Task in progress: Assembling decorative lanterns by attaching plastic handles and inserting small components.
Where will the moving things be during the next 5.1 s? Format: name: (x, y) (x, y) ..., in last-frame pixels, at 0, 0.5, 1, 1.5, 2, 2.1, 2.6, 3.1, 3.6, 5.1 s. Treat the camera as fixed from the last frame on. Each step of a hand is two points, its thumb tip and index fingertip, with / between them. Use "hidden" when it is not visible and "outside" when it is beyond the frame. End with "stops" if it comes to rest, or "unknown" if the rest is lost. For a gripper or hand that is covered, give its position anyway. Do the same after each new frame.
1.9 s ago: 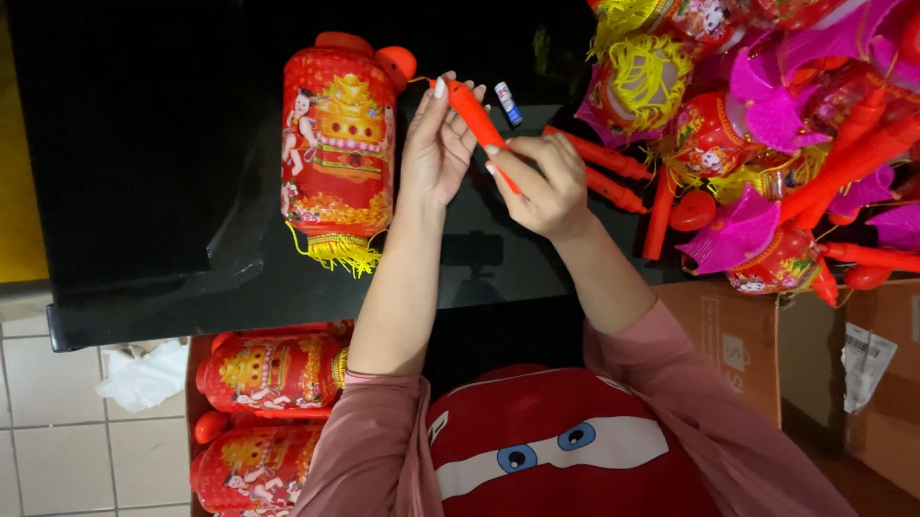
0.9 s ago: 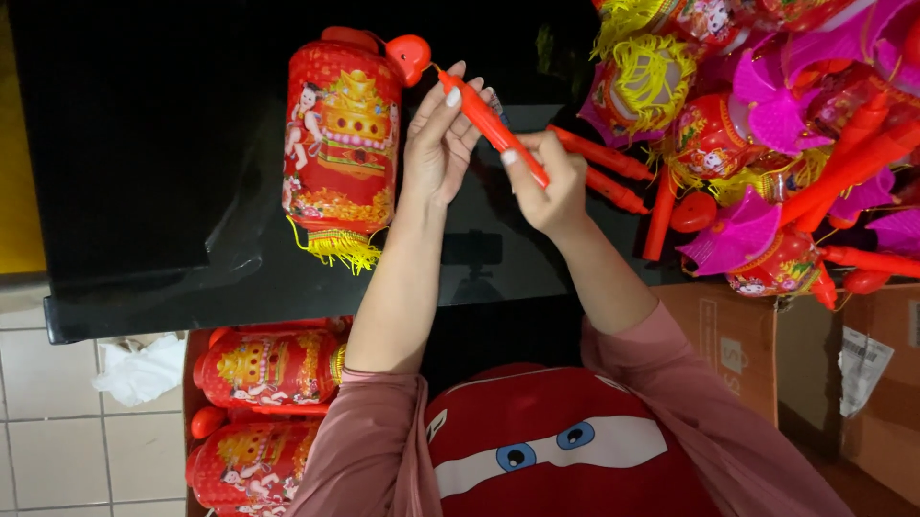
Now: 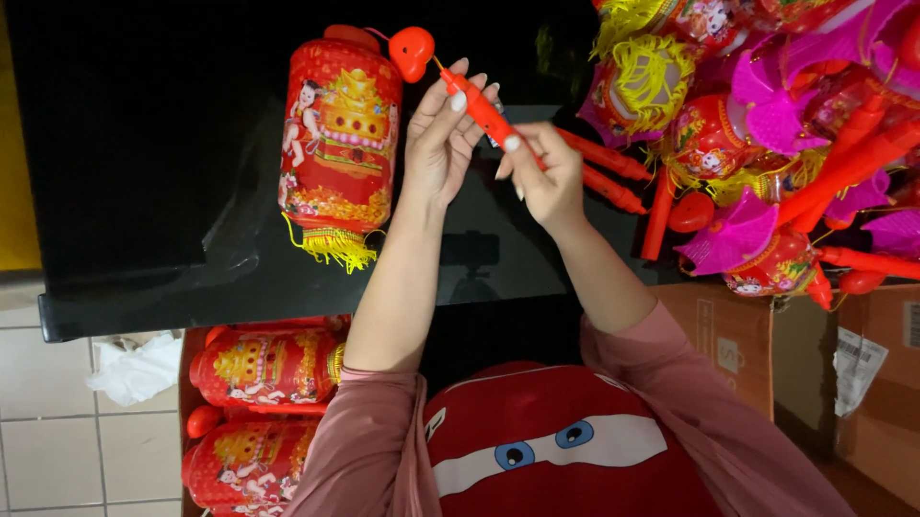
large red cylindrical lantern with handle: (339, 141) (335, 139) (343, 142) (340, 142) (337, 142) (337, 142) (337, 146) (345, 146) (340, 145) (525, 216)
left hand: (463, 98)/(464, 64) (459, 98)/(460, 64) (468, 104)/(470, 73) (468, 109)/(471, 80) (474, 108)/(473, 79) (475, 112)/(476, 84) (496, 122)/(484, 101) (499, 127)/(488, 109) (466, 192)/(406, 118) (503, 279)/(464, 151)
right hand: (509, 139)/(506, 137) (519, 135)/(503, 119) (511, 138)/(487, 141) (513, 141)/(485, 158) (501, 146)/(497, 128) (511, 143)/(494, 137) (507, 134)/(493, 166) (508, 142)/(490, 168) (521, 135)/(514, 122) (632, 181)/(631, 173)

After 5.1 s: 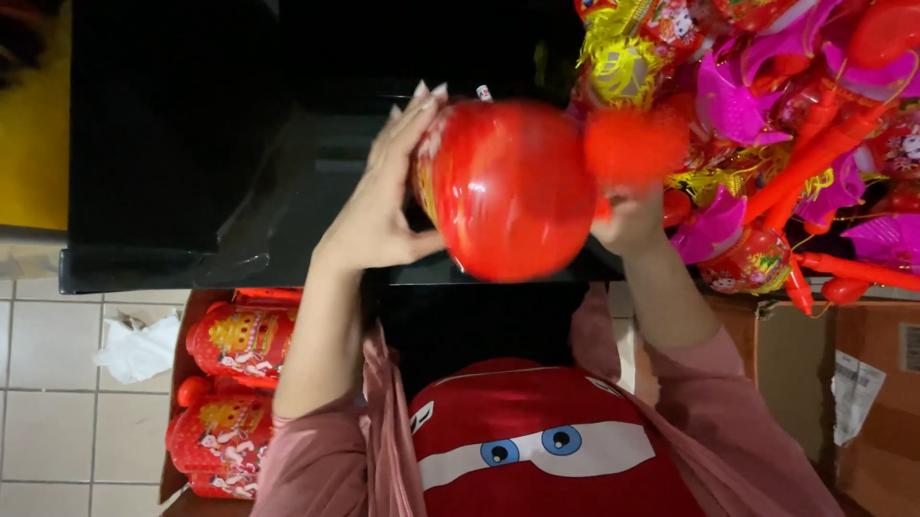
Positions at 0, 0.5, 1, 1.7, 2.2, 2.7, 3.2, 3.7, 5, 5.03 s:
large red cylindrical lantern with handle: (503, 187) (456, 249) (378, 241) (245, 385) (230, 385) stops
left hand: (475, 234)/(438, 103) (437, 239)/(411, 181) (328, 310)/(304, 271) (229, 410)/(185, 441) (207, 421)/(156, 453) (202, 394)/(127, 421) (460, 181)/(403, 130) (524, 132)/(524, 98) (513, 153)/(515, 116) (513, 152)/(517, 116)
right hand: (606, 162)/(604, 154) (546, 257)/(525, 230) (398, 219)/(378, 204) (237, 361)/(221, 334) (222, 379)/(204, 339) (250, 322)/(216, 288) (532, 200)/(528, 187) (655, 267)/(666, 252) unknown

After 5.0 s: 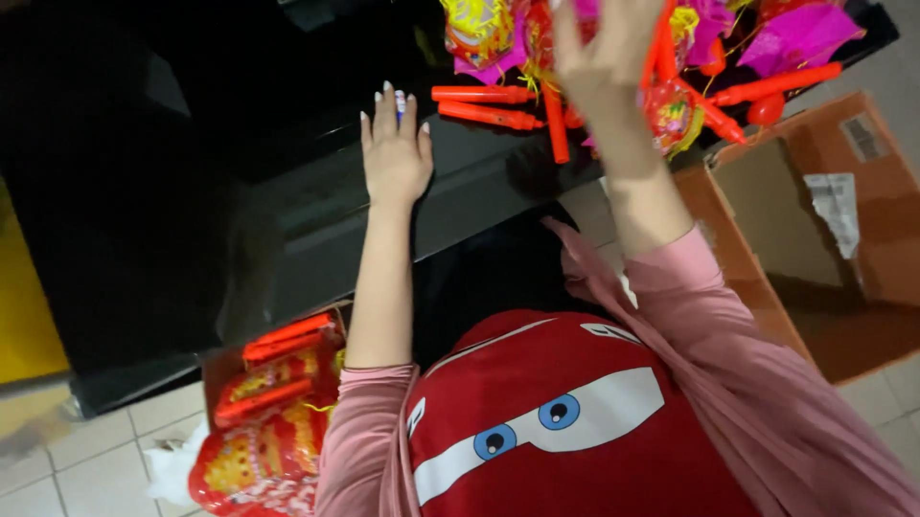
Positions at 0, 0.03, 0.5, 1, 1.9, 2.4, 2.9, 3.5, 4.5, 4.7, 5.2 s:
left hand: (425, 128)/(411, 96) (424, 127)/(413, 96) (424, 108)/(409, 76) (434, 112)/(415, 76) (426, 95)/(403, 64) (405, 78)/(357, 38) (569, 107)/outside (459, 196)/(368, 118) (424, 147)/(390, 97) (391, 153)/(377, 105) (400, 139)/(387, 102)

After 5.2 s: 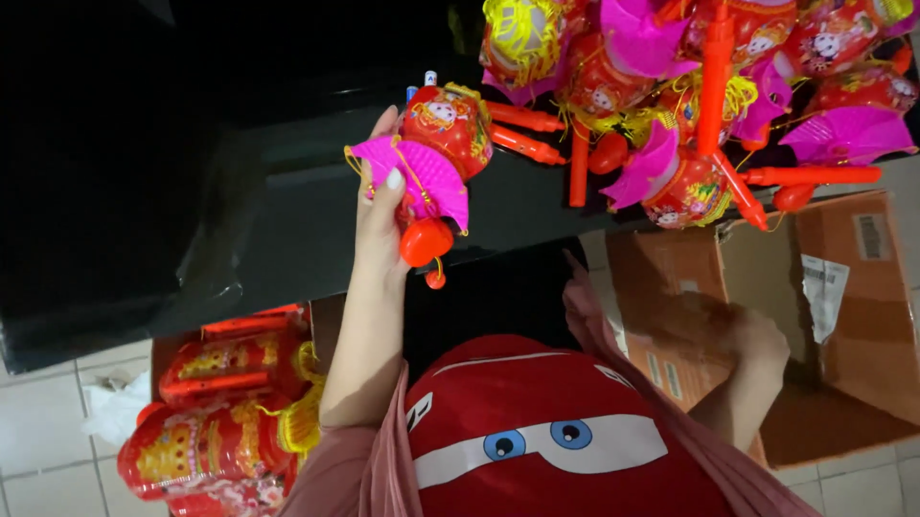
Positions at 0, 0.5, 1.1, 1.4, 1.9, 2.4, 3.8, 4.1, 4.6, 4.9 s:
small red lantern with pink roof and handle: (434, 151) (473, 142) (471, 151) (461, 151) (442, 148) (453, 160) (511, 164) (511, 133) (505, 101) (495, 107)
open orange cardboard box: (769, 327) (729, 321) (722, 309) stops
left hand: (397, 175)/(392, 116) (447, 168)/(431, 110) (473, 188)/(431, 124) (457, 182)/(419, 127) (440, 178)/(432, 159) (406, 161)/(430, 159) (429, 233)/(393, 104) (482, 235)/(479, 189) (415, 207)/(380, 145) (428, 159)/(412, 165)
right hand: (567, 296)/(564, 251) (615, 277)/(593, 247) (474, 223)/(518, 156) (478, 184)/(513, 160) (520, 147)/(516, 145) (498, 176)/(513, 106) (561, 212)/(527, 120) (548, 158)/(524, 75) (539, 120)/(532, 49) (546, 90)/(546, 27)

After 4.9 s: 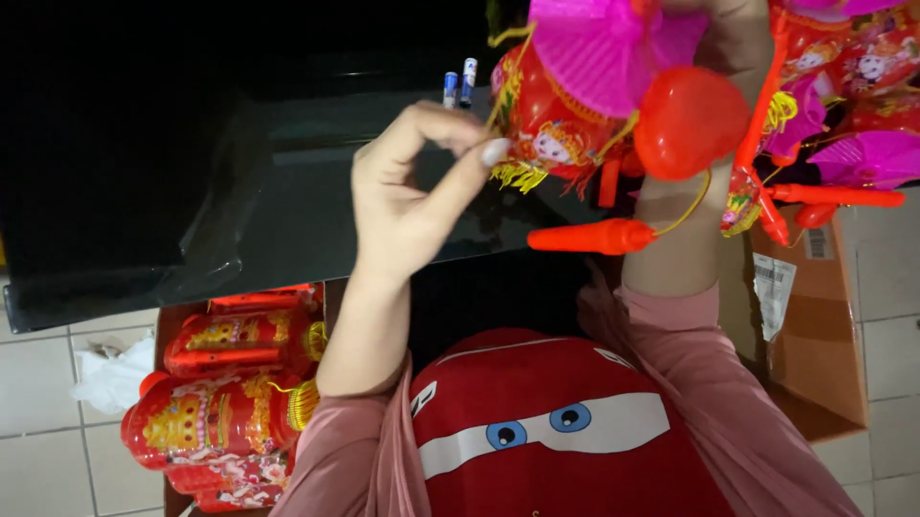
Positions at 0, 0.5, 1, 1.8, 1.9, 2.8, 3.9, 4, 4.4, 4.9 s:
small red lantern with pink roof and handle: (575, 93) (549, 95) (504, 120) (489, 152) (478, 150) (535, 100) (435, 106) (424, 100) (468, 118) (462, 112)
left hand: (498, 141)/(482, 146) (552, 167)/(532, 158) (536, 192)/(462, 76) (469, 220)/(457, 101) (456, 219)/(460, 102) (511, 157)/(474, 120) (486, 146)/(403, 80) (475, 141)/(388, 72) (495, 170)/(403, 57) (453, 157)/(407, 84)
right hand: (631, 80)/(637, 17) (612, 44)/(629, 23) (549, 107)/outside (815, 25)/(718, 29) (712, 38)/(682, 38) (577, 61)/(636, 23) (518, 148)/(543, 93) (520, 167)/(538, 119) (534, 121)/(552, 82) (567, 135)/(592, 66)

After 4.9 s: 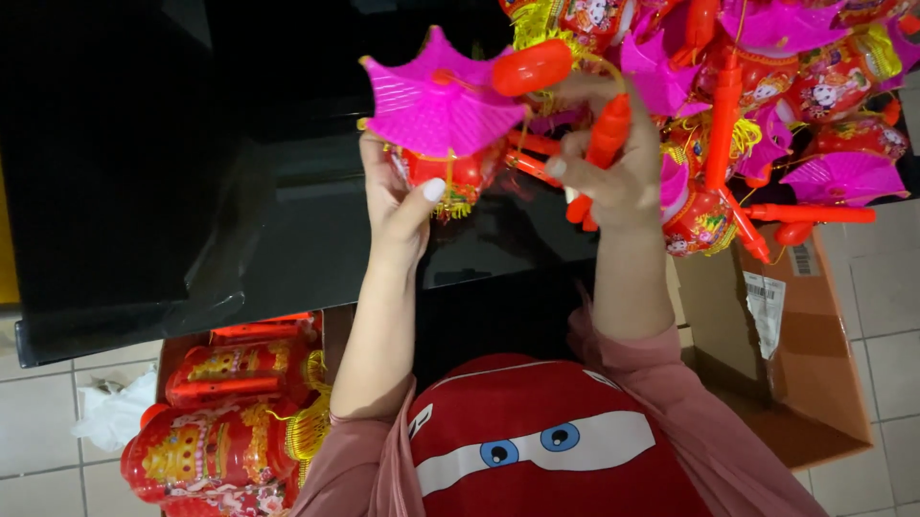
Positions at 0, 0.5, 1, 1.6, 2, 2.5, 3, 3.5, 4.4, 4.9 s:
small red lantern with pink roof and handle: (446, 144) (492, 157) (535, 97) (507, 103) (515, 109) (530, 108) (539, 114) (488, 160) (406, 148) (404, 145)
left hand: (439, 184)/(396, 120) (475, 202)/(442, 101) (482, 188)/(501, 186) (493, 169)/(495, 205) (484, 178)/(473, 129) (494, 188)/(501, 175) (472, 175)/(464, 162) (518, 228)/(392, 94) (442, 194)/(378, 141) (437, 179)/(387, 140)
right hand: (542, 160)/(560, 99) (521, 158)/(542, 92) (572, 74)/(603, 33) (537, 74)/(569, 47) (555, 76)/(574, 39) (581, 76)/(586, 39) (586, 83)/(601, 37) (520, 141)/(555, 105) (560, 162)/(558, 121) (542, 163)/(546, 131)

